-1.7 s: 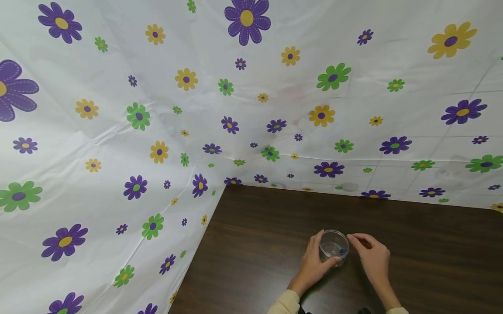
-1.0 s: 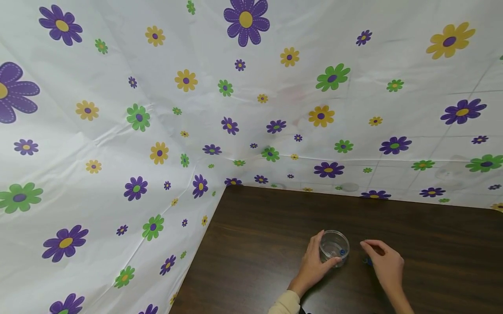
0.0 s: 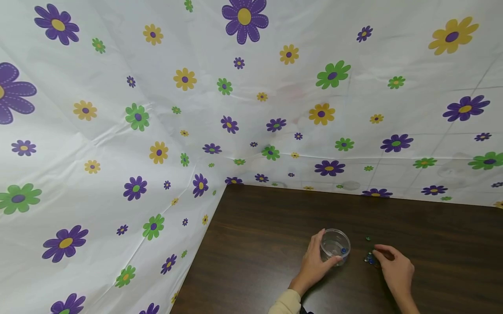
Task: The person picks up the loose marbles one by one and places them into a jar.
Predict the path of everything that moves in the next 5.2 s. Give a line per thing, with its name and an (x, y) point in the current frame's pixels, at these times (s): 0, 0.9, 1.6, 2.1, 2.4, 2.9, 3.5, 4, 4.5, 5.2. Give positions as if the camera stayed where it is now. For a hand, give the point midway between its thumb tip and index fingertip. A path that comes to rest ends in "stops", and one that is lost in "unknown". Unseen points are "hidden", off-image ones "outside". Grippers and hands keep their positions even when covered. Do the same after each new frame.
dark blue glass marble: hidden (379, 252) (378, 252) (377, 252) (377, 251) (377, 252) (383, 251) (384, 251) (381, 247) (367, 239)
right hand: (382, 251) (393, 252) (388, 253) (386, 254) (386, 254) (385, 255) (392, 253) (393, 253) (389, 250) (374, 241)

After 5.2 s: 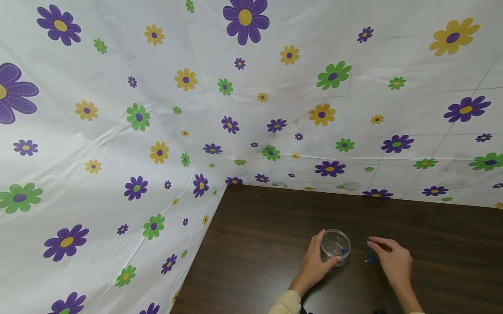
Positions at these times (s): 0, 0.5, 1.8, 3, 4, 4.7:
dark blue glass marble: (368, 240) (354, 237) (340, 237) (338, 237) hidden hidden
right hand: (375, 242) (360, 239) (345, 239) (343, 239) (366, 234) (374, 234)

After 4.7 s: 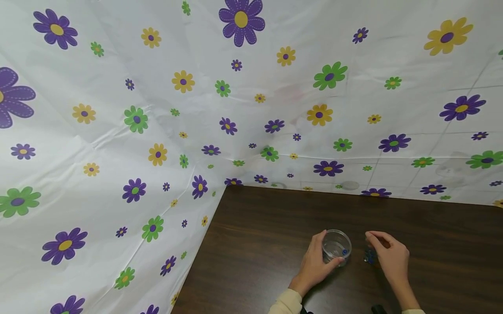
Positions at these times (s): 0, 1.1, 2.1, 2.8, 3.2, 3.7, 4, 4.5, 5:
right hand: (373, 234) (378, 237) (387, 247) (387, 252) (384, 256) (382, 259) (382, 262) stops

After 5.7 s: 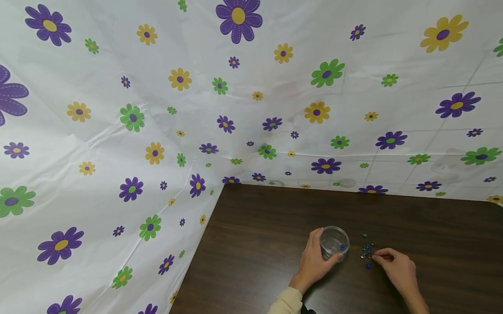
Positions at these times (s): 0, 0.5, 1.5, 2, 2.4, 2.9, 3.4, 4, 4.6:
amber glass marble: (373, 255) (373, 250) (352, 232) (344, 232) (338, 233) stops
cobalt blue glass marble: (369, 266) (370, 270) (371, 277) (373, 281) stops
right hand: (380, 258) (381, 253) (358, 233) (348, 232) (343, 234) stops

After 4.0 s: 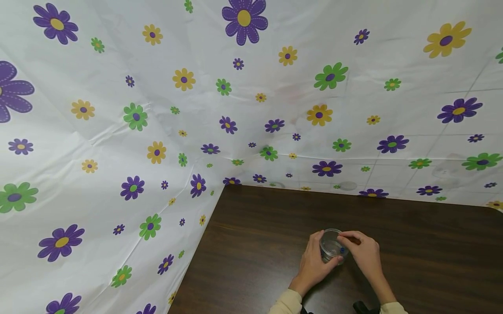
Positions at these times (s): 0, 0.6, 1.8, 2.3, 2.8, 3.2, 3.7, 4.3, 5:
amber glass marble: (338, 235) (338, 235) (339, 235) (340, 246) stops
right hand: (343, 237) (343, 237) (343, 237) (343, 237) (348, 235) (352, 236) (362, 238) (376, 244) (381, 252)

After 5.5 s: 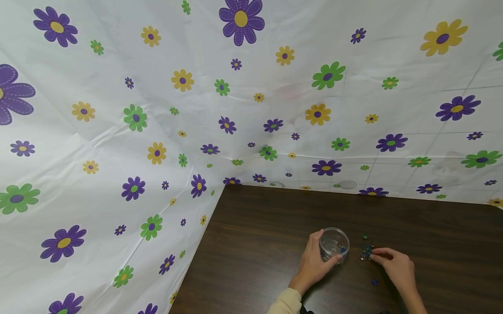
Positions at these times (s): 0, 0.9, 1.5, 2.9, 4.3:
blue-green glass marble: (370, 255) (369, 255) (369, 255) (374, 252) (341, 239)
right hand: (378, 256) (375, 257) (374, 258) (380, 253) (346, 240)

